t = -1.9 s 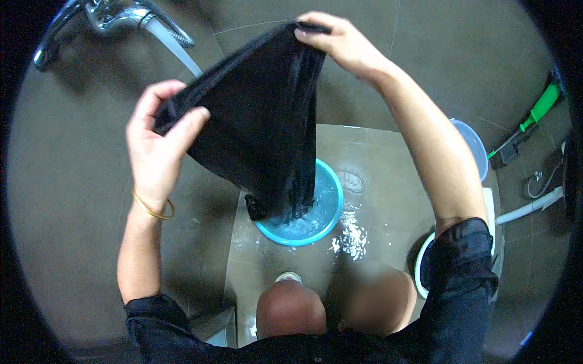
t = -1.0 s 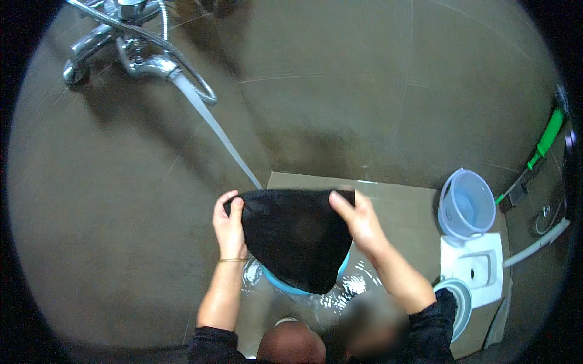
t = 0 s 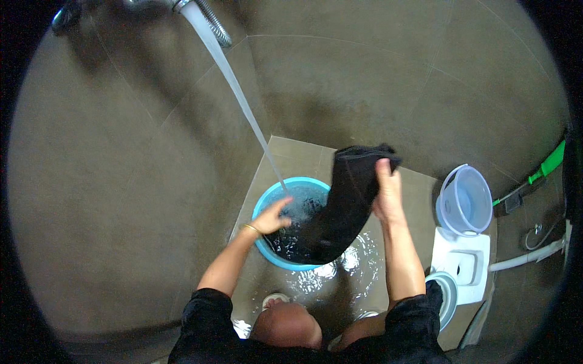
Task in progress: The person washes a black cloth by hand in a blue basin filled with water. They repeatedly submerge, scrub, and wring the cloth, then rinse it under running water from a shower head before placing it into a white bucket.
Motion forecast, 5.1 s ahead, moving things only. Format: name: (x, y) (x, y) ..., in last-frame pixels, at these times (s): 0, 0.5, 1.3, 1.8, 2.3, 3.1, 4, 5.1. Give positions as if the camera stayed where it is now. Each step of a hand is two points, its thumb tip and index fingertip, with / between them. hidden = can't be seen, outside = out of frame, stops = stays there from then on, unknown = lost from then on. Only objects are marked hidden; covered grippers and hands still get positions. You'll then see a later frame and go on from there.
long black wet cloth: (348, 205) (395, 214) (296, 235) (292, 243) (311, 223) (343, 203) (272, 294) (314, 245)
left hand: (289, 224)/(293, 198) (325, 215)/(323, 207) (311, 264)/(312, 236) (293, 256)/(291, 228) (303, 233)/(312, 216) (339, 217)/(330, 188) outside/(189, 358) (329, 267)/(312, 226)
right hand: (381, 163)/(369, 158) (505, 189)/(489, 173) (314, 211)/(322, 207) (308, 218)/(322, 223) (328, 211)/(332, 209) (363, 198)/(352, 173) (309, 236)/(291, 229) (295, 245)/(279, 250)

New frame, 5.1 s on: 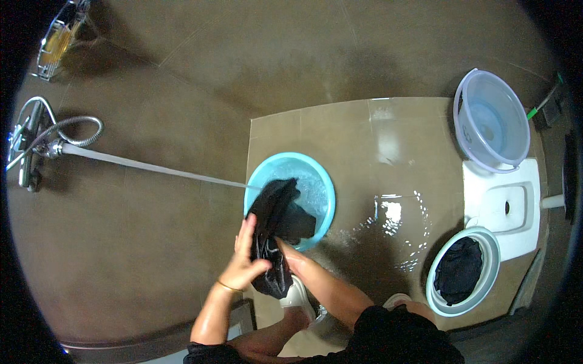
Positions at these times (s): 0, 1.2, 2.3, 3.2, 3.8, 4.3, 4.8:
long black wet cloth: (273, 232) hidden hidden hidden hidden hidden (349, 255)
blue plastic basin: (291, 200) (268, 206) (282, 205) (255, 214) (242, 207) (283, 196) (283, 196)
left hand: (275, 259)/(255, 217) (235, 198)/(226, 193) (262, 235)/(262, 238) (229, 205)/(220, 200) (239, 207)/(233, 206) (276, 232)/(283, 244) (323, 260)/(335, 258)

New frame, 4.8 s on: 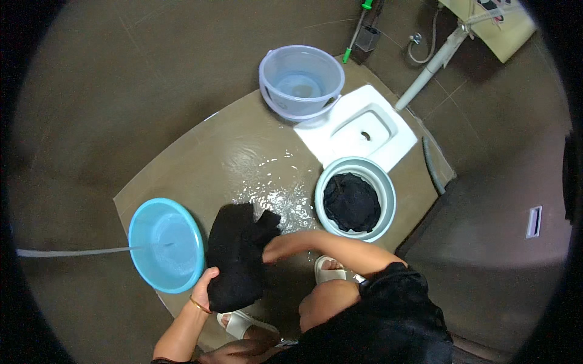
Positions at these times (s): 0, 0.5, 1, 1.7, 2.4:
long black wet cloth: (237, 255) (228, 278) (242, 285) (258, 284) (245, 286)
crumpled dark navy cloth: (352, 202) (353, 205) (305, 205) (153, 240) (149, 260)
pale green collapsible basin: (355, 199) (355, 199) (312, 202) (244, 214) (291, 183)
left hand: (216, 270)/(229, 265) (216, 288)/(222, 285) (242, 304)/(246, 296) (266, 292)/(270, 285) (252, 296)/(260, 288)
right hand: (266, 262)/(268, 263) (358, 206)/(377, 189) (309, 201)/(307, 202) (140, 241)/(169, 210) (325, 196)/(326, 198)

